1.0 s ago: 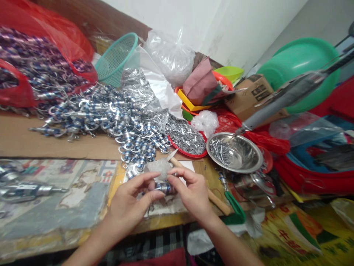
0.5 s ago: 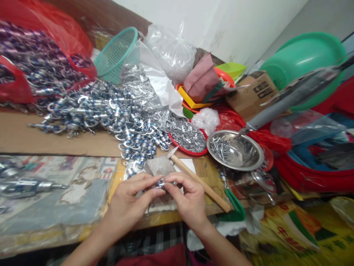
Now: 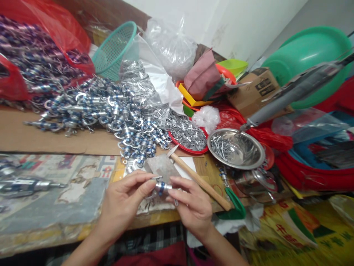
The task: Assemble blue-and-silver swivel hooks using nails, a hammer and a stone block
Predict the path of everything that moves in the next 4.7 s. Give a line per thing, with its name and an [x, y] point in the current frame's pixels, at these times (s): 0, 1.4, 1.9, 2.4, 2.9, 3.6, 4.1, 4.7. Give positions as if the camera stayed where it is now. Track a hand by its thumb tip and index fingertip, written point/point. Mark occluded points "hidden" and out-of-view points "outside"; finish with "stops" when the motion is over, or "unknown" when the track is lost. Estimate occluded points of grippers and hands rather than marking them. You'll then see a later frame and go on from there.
wooden-handled hammer: [197, 178] [197, 178] [197, 178] [197, 178] [197, 178] [197, 178] [194, 179] [190, 185]
blue-and-silver swivel hook: [161, 188] [159, 200] [170, 217] [157, 201] [154, 197] [157, 186] stops
left hand: [154, 182]/[159, 180] [157, 194]/[160, 200] [165, 214]/[172, 221] [160, 190]/[157, 197] [163, 203]/[148, 169] [161, 190]/[154, 160] stops
right hand: [173, 196]/[167, 192] [166, 200]/[161, 195] [176, 195]/[167, 192] [169, 193]/[161, 192] [163, 193]/[157, 191] [164, 180]/[159, 175] [180, 168]/[177, 161] [200, 199]/[190, 180]

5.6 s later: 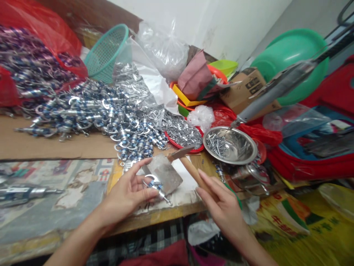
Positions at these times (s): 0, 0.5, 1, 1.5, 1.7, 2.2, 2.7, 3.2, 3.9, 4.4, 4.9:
wooden-handled hammer: [197, 176] [178, 162] [178, 162] [178, 162] [178, 162] [178, 162] [178, 162] [189, 177] [187, 200] [193, 175] [204, 180]
blue-and-silver swivel hook: [157, 189] [154, 187] [147, 183] [155, 190] [156, 189] [155, 188] [155, 190] [156, 190] [157, 190] [158, 195] [151, 194]
left hand: [160, 189]/[151, 162] [160, 188]/[151, 161] [160, 192]/[151, 163] [161, 192]/[150, 163] [161, 191]/[151, 163] [161, 189]/[151, 162] [161, 189]/[151, 163] [161, 191]/[151, 163] [161, 190]/[151, 162] [154, 189]/[155, 192] [147, 189]/[153, 186]
right hand: [199, 189]/[195, 171] [164, 180]/[152, 175] [157, 191]/[142, 188] [168, 181]/[160, 186] [168, 181]/[160, 187] [155, 180]/[151, 169] [150, 178]/[144, 173] [184, 177]/[183, 171] [195, 209]/[184, 189] [186, 157]/[181, 155] [181, 143]/[177, 143]

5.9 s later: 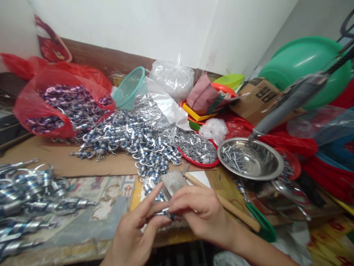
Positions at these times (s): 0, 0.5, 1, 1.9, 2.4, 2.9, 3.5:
wooden-handled hammer: [219, 199] [219, 199] [219, 199] [219, 199] [219, 199] [219, 199] [204, 189]
blue-and-silver swivel hook: [169, 214] [167, 214] [168, 212] [174, 205] [172, 202] [169, 199] [171, 202]
left hand: [163, 213]/[163, 183] [164, 214]/[169, 206] [165, 206]/[169, 207] [174, 203]/[168, 178] [172, 201]/[167, 178] stops
right hand: [181, 204]/[168, 215] [175, 219]/[174, 208] [182, 222]/[167, 220] [202, 154]/[196, 150] [179, 190]/[175, 194] [177, 203]/[167, 205] [200, 186]/[194, 176]

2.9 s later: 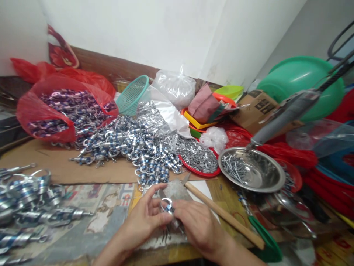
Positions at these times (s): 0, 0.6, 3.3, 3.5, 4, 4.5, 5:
wooden-handled hammer: [218, 211] [206, 201] [219, 210] stops
blue-and-silver swivel hook: hidden hidden hidden [134, 192] [176, 206] [176, 212] [177, 218]
right hand: [179, 216]/[168, 218] [202, 198]/[196, 186] [200, 154]/[197, 152] [199, 157]/[195, 156] [184, 202]/[184, 192] [184, 214]/[185, 199] [189, 230]/[177, 227]

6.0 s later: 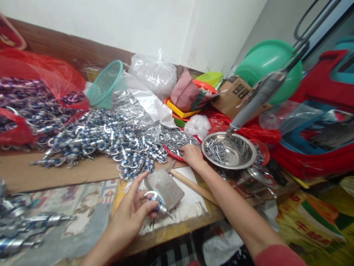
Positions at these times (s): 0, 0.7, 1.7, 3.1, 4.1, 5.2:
blue-and-silver swivel hook: [159, 205] [160, 204] [159, 205] [164, 199] [160, 201] [161, 207]
left hand: [158, 195]/[149, 173] [157, 196]/[148, 172] [157, 196]/[148, 173] [160, 199]/[163, 196] [158, 202]/[162, 201] [160, 200]/[154, 179]
right hand: [185, 153]/[180, 151] [166, 190]/[157, 186] [186, 182]/[185, 177] [180, 151]/[177, 150] [166, 202]/[162, 187] [184, 152]/[179, 150]

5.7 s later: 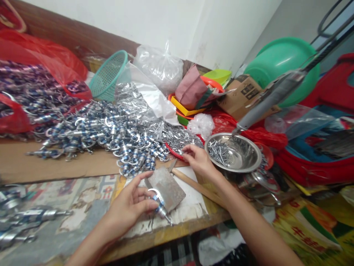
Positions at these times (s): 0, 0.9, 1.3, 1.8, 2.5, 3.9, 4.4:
wooden-handled hammer: [199, 188] [199, 188] [199, 188] [199, 188] [199, 189] [202, 198] [202, 198]
left hand: [158, 200]/[152, 174] [159, 202]/[155, 175] [159, 201]/[156, 175] [160, 201]/[158, 177] [160, 200]/[154, 175] [160, 203]/[161, 181] [158, 203]/[162, 199]
right hand: [185, 155]/[181, 153] [164, 200]/[161, 206] [166, 199]/[166, 204] [175, 221]/[163, 215] [195, 190]/[190, 179] [167, 205]/[164, 207] [182, 204]/[166, 194]

